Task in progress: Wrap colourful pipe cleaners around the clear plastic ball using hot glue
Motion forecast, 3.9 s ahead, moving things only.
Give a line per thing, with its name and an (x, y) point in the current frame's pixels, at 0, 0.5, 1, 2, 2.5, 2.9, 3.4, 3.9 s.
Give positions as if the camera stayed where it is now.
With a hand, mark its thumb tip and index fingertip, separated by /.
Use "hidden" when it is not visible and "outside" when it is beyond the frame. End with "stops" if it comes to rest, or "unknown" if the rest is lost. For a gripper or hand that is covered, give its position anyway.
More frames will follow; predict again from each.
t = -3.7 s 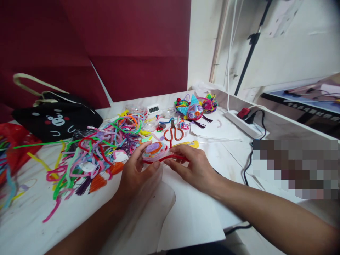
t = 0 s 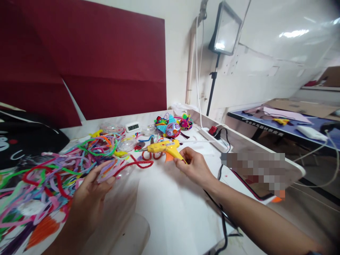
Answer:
clear plastic ball wrapped with pipe cleaners: hidden (113, 170) (117, 174) (116, 175) (115, 176) (115, 176) (116, 178) (118, 177)
red pipe cleaner: hidden (139, 164) (133, 166) (135, 177) (134, 179) (132, 181) stops
yellow hot glue gun: (167, 148) (168, 145) (165, 162) (169, 168) (171, 171) (171, 174) (170, 177) (169, 179)
right hand: (174, 161)/(179, 161) (168, 165)/(178, 158) (162, 185)/(165, 167) unknown

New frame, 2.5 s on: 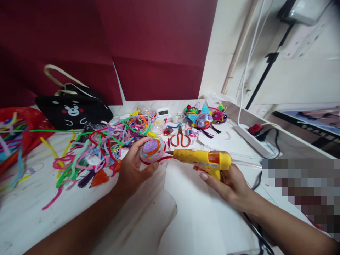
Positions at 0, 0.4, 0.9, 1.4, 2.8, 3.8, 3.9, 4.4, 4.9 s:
red pipe cleaner: (168, 157) (167, 159) (166, 160) (166, 161) (168, 159) (169, 159) (170, 159) (170, 160) (176, 162)
yellow hot glue gun: (205, 159) (204, 162) (202, 165) (201, 167) (202, 163) (203, 162) (203, 162) (202, 164) (203, 160)
right hand: (199, 174)/(199, 165) (199, 178)/(198, 172) (200, 179)/(198, 174) (200, 182)/(197, 176) (204, 176)/(201, 172) (205, 174)/(202, 171) (205, 174)/(202, 170) (205, 176)/(202, 172) (206, 173)/(202, 169)

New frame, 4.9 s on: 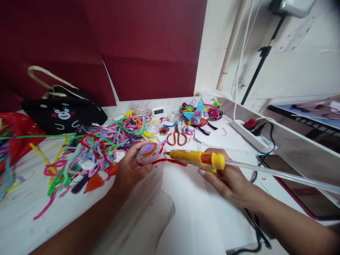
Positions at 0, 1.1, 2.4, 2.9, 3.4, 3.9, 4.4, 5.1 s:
red pipe cleaner: (172, 161) (176, 169) (178, 169) (178, 169) (178, 170) (178, 174) (178, 173) (178, 178)
yellow hot glue gun: (199, 159) (199, 163) (201, 159) (202, 163) (202, 160) (202, 158) (203, 161) (200, 168)
right hand: (202, 171)/(198, 168) (202, 175)/(200, 173) (204, 171)/(200, 169) (204, 174)/(203, 174) (204, 172)/(203, 171) (203, 170)/(200, 168) (205, 172)/(202, 172) (204, 177)/(202, 173)

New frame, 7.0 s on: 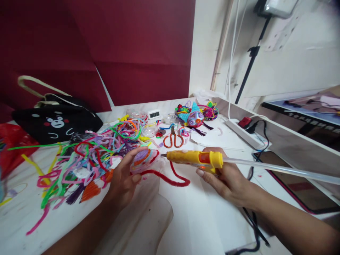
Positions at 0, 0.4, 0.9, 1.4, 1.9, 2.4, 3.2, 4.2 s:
clear plastic ball wrapped with pipe cleaners: (143, 160) (144, 160) (145, 160) (144, 160) (143, 161) (143, 160) (144, 160) (153, 166)
red pipe cleaner: (174, 183) (174, 181) (174, 180) (174, 180) (174, 182) (172, 177) (169, 169) (175, 163)
yellow hot glue gun: (198, 159) (199, 162) (198, 167) (198, 164) (199, 157) (191, 165) (183, 174) (183, 174)
right hand: (199, 171)/(197, 168) (200, 177)/(198, 173) (198, 182)/(193, 176) (198, 178)/(193, 171) (198, 171)/(199, 165) (188, 183)/(193, 174) (173, 175)/(176, 173) (165, 168)/(173, 167)

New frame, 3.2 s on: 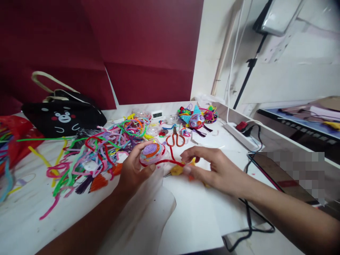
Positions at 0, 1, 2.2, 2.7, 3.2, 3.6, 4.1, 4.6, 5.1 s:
clear plastic ball wrapped with pipe cleaners: (152, 154) (160, 160) (166, 169) (167, 159) (168, 154) (167, 157) (165, 161) (162, 161) (161, 160)
red pipe cleaner: (175, 162) (181, 157) (180, 168) (181, 161) (181, 158) (184, 162) (184, 167) (185, 167) (180, 167)
left hand: (157, 163)/(151, 144) (161, 170)/(159, 149) (163, 182)/(167, 155) (162, 167)/(160, 151) (160, 157)/(159, 149) (168, 166)/(161, 152) (173, 171)/(162, 154) (169, 170)/(159, 154) (166, 167)/(161, 152)
right hand: (181, 166)/(182, 166) (173, 160)/(179, 161) (179, 177)/(177, 165) (178, 163)/(179, 158) (175, 161)/(182, 157) (170, 166)/(180, 159) (167, 170)/(178, 162) (168, 170)/(180, 165) (172, 166)/(180, 176)

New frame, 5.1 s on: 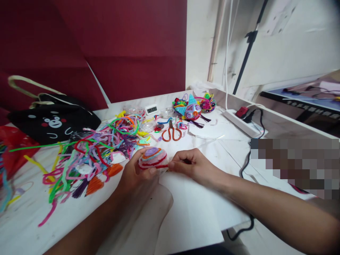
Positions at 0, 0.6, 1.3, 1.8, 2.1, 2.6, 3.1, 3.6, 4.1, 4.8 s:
red pipe cleaner: (170, 165) (178, 162) (178, 161) (171, 163) (170, 163) (170, 160) (170, 158) stops
left hand: (157, 166)/(154, 150) (159, 169)/(157, 152) (157, 171)/(158, 153) (155, 173)/(159, 154) (154, 173)/(158, 154) (153, 169)/(158, 153) (150, 161)/(152, 151) (157, 161)/(153, 149) (165, 166)/(151, 153) (160, 165)/(151, 152)
right hand: (159, 167)/(173, 174) (160, 165)/(173, 172) (160, 165)/(174, 167) (160, 167)/(173, 165) (161, 168)/(174, 165) (162, 165)/(167, 161) (166, 158)/(167, 163) (161, 161)/(165, 156) (159, 166)/(162, 158) (167, 160)/(168, 161)

